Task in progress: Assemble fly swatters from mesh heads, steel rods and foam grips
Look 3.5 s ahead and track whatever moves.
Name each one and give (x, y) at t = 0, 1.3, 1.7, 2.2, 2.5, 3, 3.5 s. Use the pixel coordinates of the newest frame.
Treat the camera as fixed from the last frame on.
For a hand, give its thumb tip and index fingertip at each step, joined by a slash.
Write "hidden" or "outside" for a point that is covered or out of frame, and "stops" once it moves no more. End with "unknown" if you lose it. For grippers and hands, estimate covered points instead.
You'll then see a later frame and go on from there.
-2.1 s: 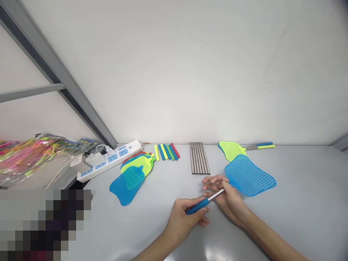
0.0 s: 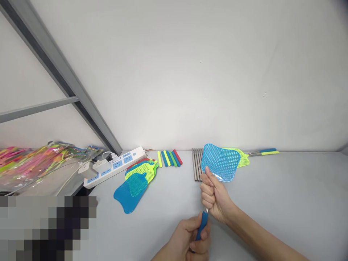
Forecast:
blue fly swatter with steel rod and blue grip: (214, 174) (232, 185) (227, 188) (226, 188) (225, 192) (214, 185) (177, 184)
left hand: (204, 213)/(204, 236) (204, 210)/(212, 234) (200, 212)/(203, 232) (200, 216)/(203, 233) (202, 215)/(209, 232) (200, 211)/(208, 218) (195, 204)/(195, 200)
right hand: (210, 168)/(211, 186) (248, 152)/(234, 154) (232, 168)/(226, 166) (232, 167)/(226, 166) (231, 162)/(225, 168) (234, 149)/(222, 150) (226, 152)/(213, 150)

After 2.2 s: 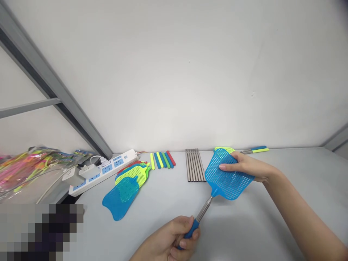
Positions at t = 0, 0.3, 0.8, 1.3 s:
blue fly swatter with steel rod and blue grip: (217, 188) (215, 192) (205, 186) (168, 187)
left hand: (192, 218)/(194, 236) (193, 217)/(200, 234) (191, 213)/(199, 220) (186, 207)/(186, 202)
right hand: (222, 167)/(217, 165) (220, 162)/(215, 168) (223, 148)/(213, 149) (216, 152)/(204, 150)

